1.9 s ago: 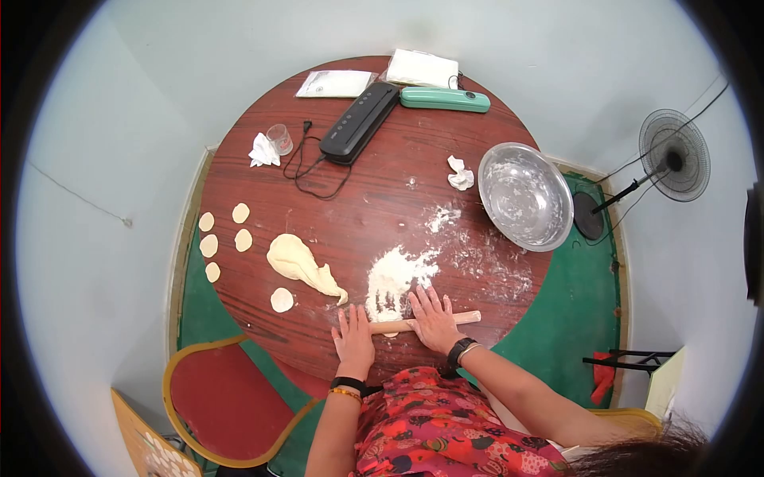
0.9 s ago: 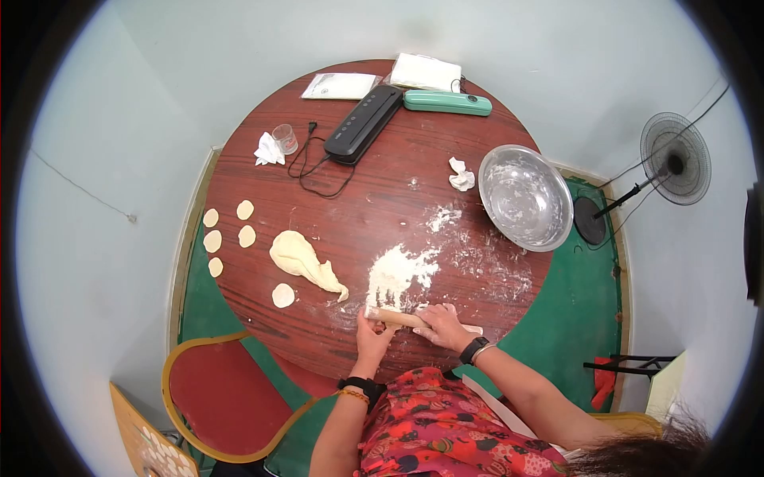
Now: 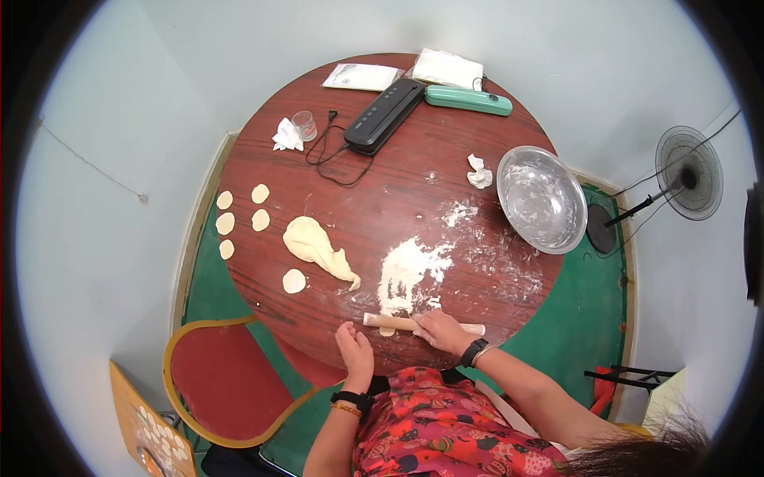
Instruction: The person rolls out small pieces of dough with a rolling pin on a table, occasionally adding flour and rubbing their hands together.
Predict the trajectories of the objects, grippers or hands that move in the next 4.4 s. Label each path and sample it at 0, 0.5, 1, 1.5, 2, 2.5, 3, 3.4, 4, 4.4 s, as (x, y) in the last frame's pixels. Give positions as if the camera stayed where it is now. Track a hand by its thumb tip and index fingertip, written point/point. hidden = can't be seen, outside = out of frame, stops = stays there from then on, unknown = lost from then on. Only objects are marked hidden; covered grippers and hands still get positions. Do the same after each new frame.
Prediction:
left hand: (360, 334)/(351, 324) (381, 333)/(372, 308) (380, 313)/(374, 287) (382, 325)/(347, 306) (388, 329)/(381, 316) (379, 345)/(370, 340) (385, 331)/(379, 305) (383, 314)/(369, 289) (393, 331)/(384, 324) (370, 336)/(361, 328)
right hand: (416, 332)/(413, 318) (416, 332)/(412, 310) (408, 329)/(414, 310) (407, 330)/(412, 316) (412, 321)/(418, 312) (418, 344)/(424, 332) (421, 335)/(420, 310) (419, 332)/(423, 315) (422, 327)/(427, 314) (416, 346)/(418, 332)

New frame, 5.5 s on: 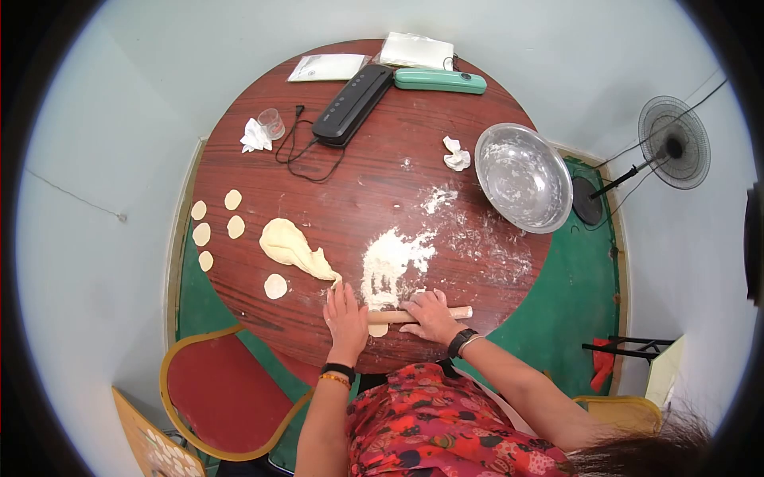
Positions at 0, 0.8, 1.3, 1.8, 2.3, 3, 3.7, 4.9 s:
wooden rolling pin: (413, 316) (412, 324) (412, 325) (412, 317) (403, 308) (414, 334) (413, 315) (415, 329)
left hand: (365, 309)/(350, 287) (377, 351)/(372, 337) (367, 329)/(359, 304) (364, 306)/(350, 281) (379, 343)/(375, 328) (368, 340)/(358, 316) (365, 314)/(355, 291) (372, 329)/(365, 303)
right hand: (405, 324)/(402, 303) (409, 334)/(408, 319) (410, 328)/(405, 305) (405, 323)/(404, 302) (406, 319)/(410, 306) (409, 341)/(404, 323) (405, 320)/(403, 300) (411, 329)/(406, 304)

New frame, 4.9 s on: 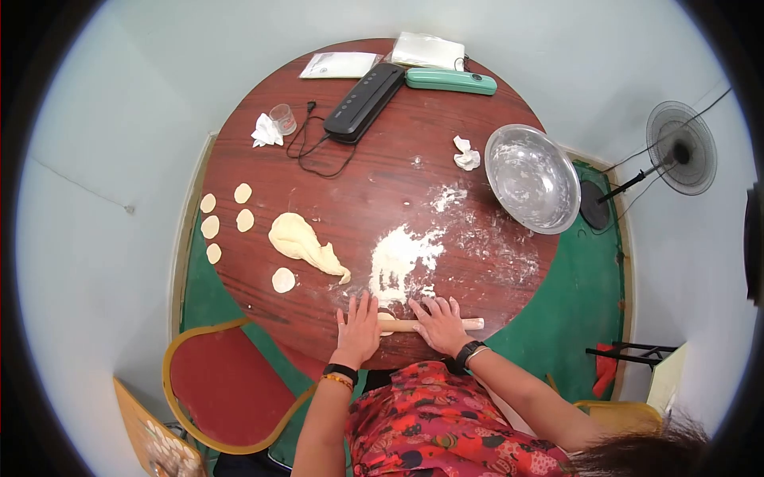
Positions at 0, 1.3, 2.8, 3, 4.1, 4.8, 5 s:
flat round dough wrapper: (384, 324) (380, 336) (374, 334) stops
left hand: (379, 325)/(373, 299) (393, 353)/(385, 338) (380, 353)/(375, 337) (379, 351)/(368, 327) (377, 355)/(370, 338) (368, 324)/(358, 298) (356, 312)/(341, 295)
right hand: (418, 326)/(414, 300) (417, 339)/(417, 324) (416, 342)/(411, 327) (414, 343)/(406, 325) (414, 329)/(415, 312) (406, 324)/(401, 305) (404, 323)/(402, 302)

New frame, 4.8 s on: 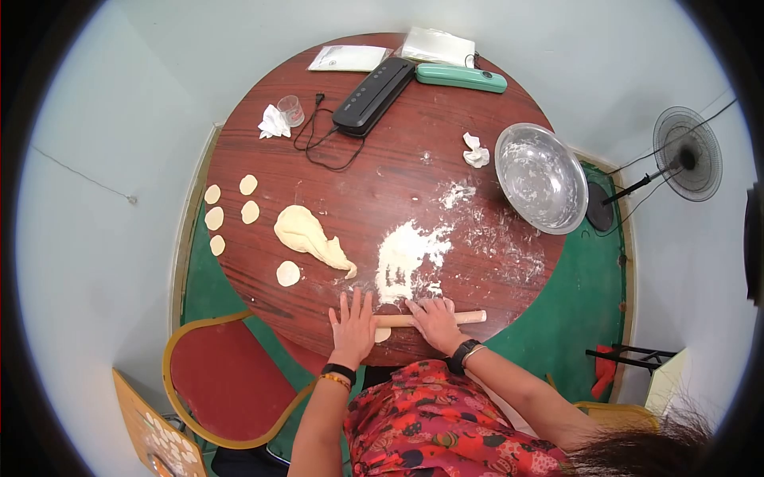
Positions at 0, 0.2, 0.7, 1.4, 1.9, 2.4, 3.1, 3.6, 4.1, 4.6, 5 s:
wooden rolling pin: (424, 320) (423, 314) (430, 316) (435, 328) (432, 332) (436, 333) (454, 334) (458, 328) (448, 317) stops
flat round dough wrapper: (380, 332) (380, 332) (378, 328) (311, 305) (285, 282) stops
left hand: (374, 320)/(364, 293) (362, 307)/(347, 290) (376, 330)/(367, 326) (306, 303)/(298, 291) (297, 288)/(287, 279) (354, 256)/(343, 269) (334, 264)/(338, 268) (340, 272)/(343, 269) (340, 289)/(344, 291) (344, 299)/(351, 298) (332, 295)/(339, 287)
right hand: (412, 321)/(407, 301) (410, 319)/(408, 299) (420, 325)/(421, 308) (426, 336)/(429, 320) (423, 338)/(427, 324) (423, 338)/(428, 324) (433, 334)/(438, 321) (434, 326)/(438, 314) (427, 320)/(431, 309) (428, 321)/(429, 306) (433, 325)/(435, 304)

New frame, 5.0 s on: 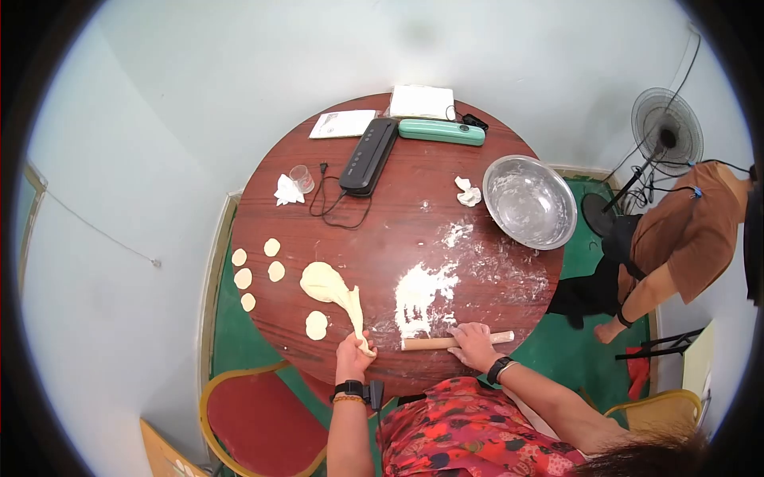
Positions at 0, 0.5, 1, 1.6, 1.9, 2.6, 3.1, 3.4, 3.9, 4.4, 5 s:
wooden rolling pin: (458, 342) (458, 345) (457, 344) (461, 331) (466, 317) (472, 314) stops
small rounded piece of dough: (366, 349) (374, 343) (376, 350) (379, 356) (398, 360) (398, 352) (403, 354) (414, 350) (416, 353) (417, 360) (431, 357)
left hand: (358, 336)/(363, 329) (365, 325)/(376, 324) (366, 331)/(372, 335) (378, 337)/(379, 342) (393, 341)/(408, 342) (385, 330)/(387, 319) (374, 331)/(399, 321) (404, 350)/(402, 342) (405, 355)/(407, 348) (407, 361)/(404, 357) (414, 378)/(412, 376)
right hand: (451, 350)/(450, 331) (454, 354)/(454, 336) (452, 352)/(454, 338) (455, 339)/(456, 325) (462, 325)/(463, 310) (433, 329)/(436, 305) (410, 366)/(404, 345) (418, 355)/(412, 343) (414, 361)/(410, 347) (416, 369)/(408, 357) (426, 376)/(425, 369)

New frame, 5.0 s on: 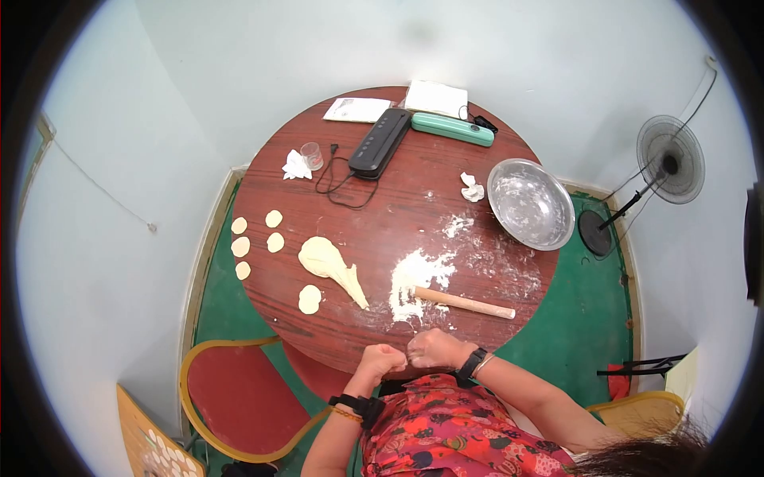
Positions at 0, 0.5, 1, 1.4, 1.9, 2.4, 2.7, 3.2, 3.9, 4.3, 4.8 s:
small rounded piece of dough: (424, 339) (433, 339) (408, 340) hidden hidden hidden hidden hidden hidden hidden (421, 305)
left hand: (404, 359)/(402, 358) (352, 317)/(347, 308) (397, 317)/(415, 316) (403, 306)/(420, 300) (381, 297)/(408, 287) (380, 297)/(401, 284) (375, 297)/(398, 289) (374, 294)/(395, 287) (375, 288)/(399, 281) (375, 289)/(398, 278) (392, 289)/(422, 285)
right hand: (416, 358)/(416, 351) (431, 334)/(427, 333) (407, 344)/(404, 327) (399, 336)/(405, 294) (393, 326)/(402, 290) (389, 332)/(400, 286) (393, 326)/(404, 286) (383, 332)/(394, 286) (384, 327)/(396, 282) (389, 325)/(396, 284) (443, 271)/(444, 249)

